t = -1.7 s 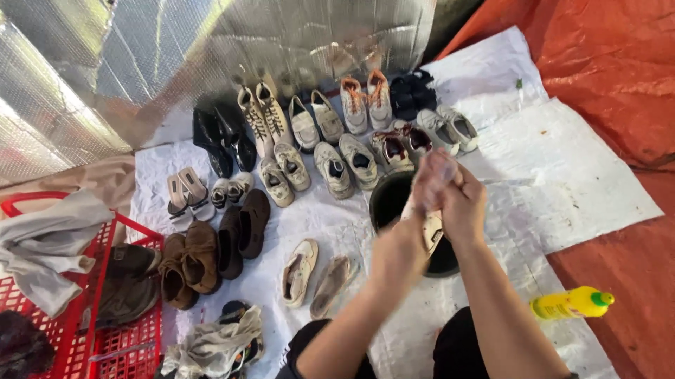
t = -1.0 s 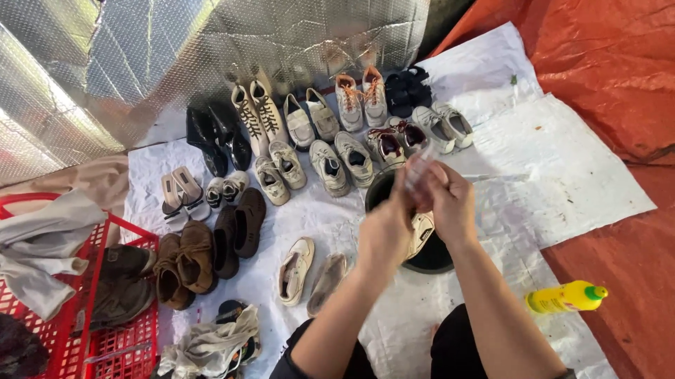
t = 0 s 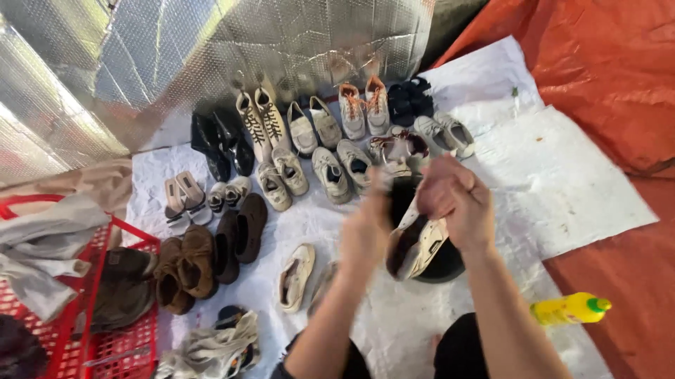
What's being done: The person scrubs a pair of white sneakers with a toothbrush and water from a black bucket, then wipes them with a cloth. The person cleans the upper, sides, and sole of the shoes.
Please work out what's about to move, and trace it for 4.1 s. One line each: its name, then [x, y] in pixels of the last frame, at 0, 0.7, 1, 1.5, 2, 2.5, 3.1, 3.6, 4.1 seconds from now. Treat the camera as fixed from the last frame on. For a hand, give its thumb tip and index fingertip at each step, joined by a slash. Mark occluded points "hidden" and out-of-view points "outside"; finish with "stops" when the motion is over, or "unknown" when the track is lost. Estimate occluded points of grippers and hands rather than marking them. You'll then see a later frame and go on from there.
white sneaker with teal trim and tan sole: [421, 232] [426, 242] [433, 224] [420, 243] [411, 253] [400, 249] [403, 265] [399, 242] [400, 216]
white and purple toothbrush: [378, 187] [427, 214] [424, 211] [349, 270] [344, 287] stops
off-white wiping cloth: [213, 347] [213, 347] [213, 347] [213, 347] [213, 347] [202, 355] [374, 230] [410, 208] [399, 199]
left hand: [389, 211]/[388, 183] [397, 226]/[405, 217] [400, 220]/[405, 218] [343, 275]/[349, 262] [341, 302]/[340, 291] [224, 343]/[220, 337] [384, 257]/[374, 228] [388, 173]/[379, 173] [392, 184]/[388, 187]
right hand: [443, 178]/[437, 168] [463, 171]/[451, 172] [474, 168]/[465, 168] [437, 187]/[432, 188] [433, 203]/[416, 200] [420, 201]/[400, 195] [406, 191]/[396, 179] [419, 202]/[408, 194] [405, 180]/[389, 194]

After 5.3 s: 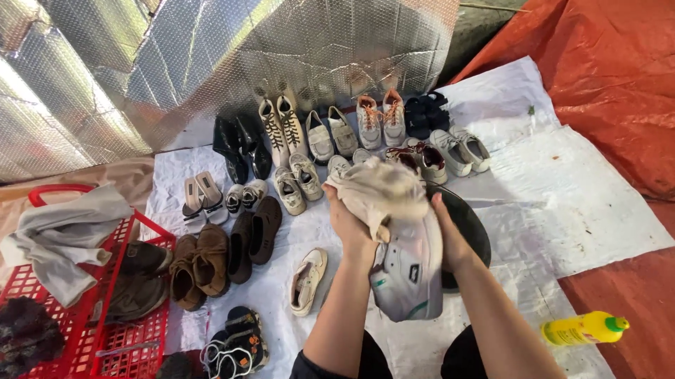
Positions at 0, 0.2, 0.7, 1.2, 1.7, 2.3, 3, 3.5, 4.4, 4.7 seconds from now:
white sneaker with teal trim and tan sole: [408, 263] [406, 268] [475, 221] [469, 231] [466, 224] [459, 227] [460, 248] [456, 232] [456, 229] [462, 227]
off-white wiping cloth: [380, 193] [378, 192] [333, 247] [277, 338] stops
left hand: [326, 178]/[347, 177] [319, 184]/[338, 176] [327, 211]/[324, 221] [321, 259]/[305, 242] [428, 226]/[416, 212] [400, 221]/[415, 205] [399, 239]/[407, 241] [415, 240]/[429, 238] [424, 260]/[432, 255] [434, 268]/[436, 218]
right hand: [450, 196]/[445, 193] [417, 224]/[410, 197] [521, 190]/[501, 178] [515, 197]/[487, 173] [486, 214]/[489, 179] [489, 210]/[479, 180] [475, 197]/[457, 184] [477, 197]/[490, 168] [481, 199]/[512, 162] [489, 213]/[518, 158]

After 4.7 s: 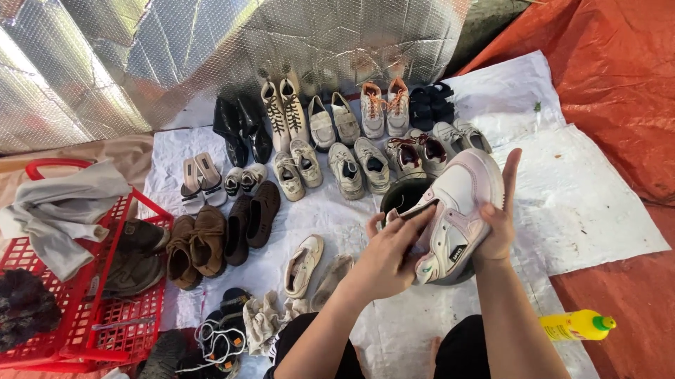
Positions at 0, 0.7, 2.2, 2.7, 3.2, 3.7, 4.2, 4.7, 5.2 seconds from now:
white sneaker with teal trim and tan sole: [457, 218] [481, 208] [482, 209] [518, 206] [539, 208] [552, 212] [545, 216] [515, 207] [467, 216]
white and purple toothbrush: [351, 283] [351, 283] [351, 283] [351, 283] [367, 285] [366, 227] [384, 235] [403, 244] [469, 192]
left hand: [426, 257]/[431, 208] [435, 246]/[418, 204] [350, 315]/[349, 295] [340, 303]/[342, 295] [342, 300]/[343, 304] [349, 256]/[349, 250] [408, 253]/[412, 260] [368, 257]/[370, 250] [466, 244]/[439, 219]
right hand: [484, 205]/[518, 152] [508, 185]/[521, 161] [529, 199]/[504, 178] [571, 200]/[571, 208] [582, 203]/[609, 222] [589, 202]/[642, 216] [563, 200]/[635, 221] [529, 190]/[590, 214] [454, 198]/[530, 186]

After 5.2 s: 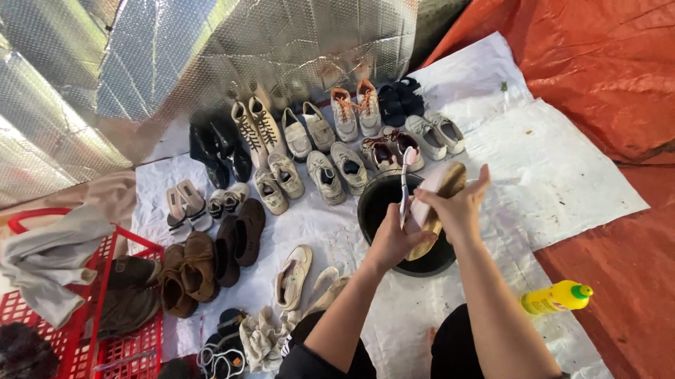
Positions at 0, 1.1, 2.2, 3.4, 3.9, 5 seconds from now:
white sneaker with teal trim and tan sole: [432, 205] [446, 216] [462, 188] [466, 186] [472, 191] [426, 210]
white and purple toothbrush: [405, 187] [409, 180] [449, 202] [452, 200] [407, 215] [330, 169]
left hand: [434, 232]/[409, 212] [421, 224]/[411, 207] [430, 255]/[428, 214] [440, 251]/[435, 217] [407, 230]/[410, 232] [350, 181]/[352, 177]
right hand: [415, 190]/[487, 167] [509, 168]/[459, 157] [519, 185]/[505, 170] [534, 189]/[515, 168] [556, 188]/[527, 166] [454, 194]/[436, 195]

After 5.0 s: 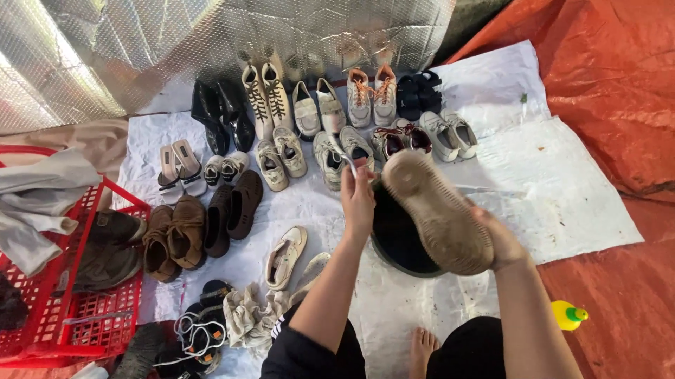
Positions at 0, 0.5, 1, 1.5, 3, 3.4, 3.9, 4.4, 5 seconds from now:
white sneaker with teal trim and tan sole: [438, 213] [483, 182] [476, 191] [456, 200] [447, 194] [467, 187] [453, 190] [453, 186] [455, 172]
white and purple toothbrush: [345, 155] [407, 238] [403, 206] [413, 173] [411, 165] [439, 189] [412, 166] [416, 167] [408, 158]
left hand: [366, 170]/[368, 167] [395, 246]/[391, 253] [389, 219]/[384, 222] [408, 191]/[396, 198] [414, 186]/[414, 197] [427, 206]/[419, 210] [414, 190]/[412, 202] [419, 194]/[419, 202] [403, 176]/[407, 193]
right hand: [472, 201]/[450, 199] [508, 202]/[503, 158] [486, 194]/[495, 164] [457, 193]/[465, 168] [456, 199]/[468, 180] [477, 195]/[469, 176] [459, 194]/[464, 176] [450, 195]/[467, 179] [456, 201]/[473, 144]

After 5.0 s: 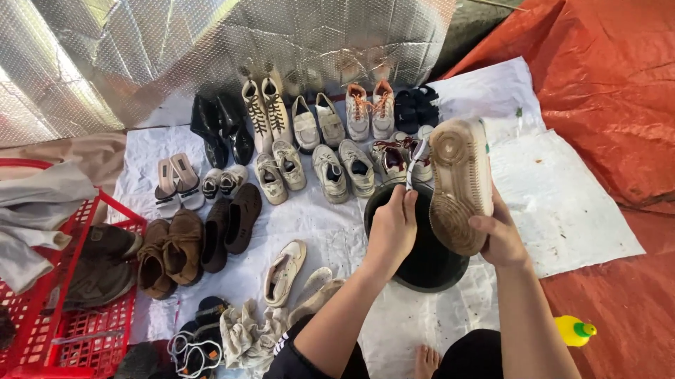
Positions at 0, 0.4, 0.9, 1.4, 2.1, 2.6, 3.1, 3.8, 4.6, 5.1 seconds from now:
white sneaker with teal trim and tan sole: [460, 186] [457, 185] [453, 184] [477, 188] [476, 192] [492, 183] [509, 180] [511, 179] [464, 191] [461, 192]
white and purple toothbrush: [411, 173] [411, 172] [422, 171] [449, 188] [442, 199] [455, 218] [426, 230] [398, 243] [446, 197] [446, 205]
left hand: [408, 191]/[411, 208] [413, 193]/[414, 204] [427, 205]/[420, 204] [438, 210]/[427, 214] [436, 223]/[422, 226] [440, 235]/[427, 238] [406, 252]/[401, 255] [385, 247]/[380, 256] [430, 211]/[423, 209] [428, 218]/[417, 220]
right hand: [462, 216]/[476, 158] [461, 217]/[468, 165] [454, 214]/[460, 180] [496, 210]/[473, 178] [497, 208]/[470, 182] [506, 203]/[491, 176] [518, 209]/[520, 168] [572, 188]/[505, 162] [486, 201]/[462, 175] [464, 191]/[476, 183]

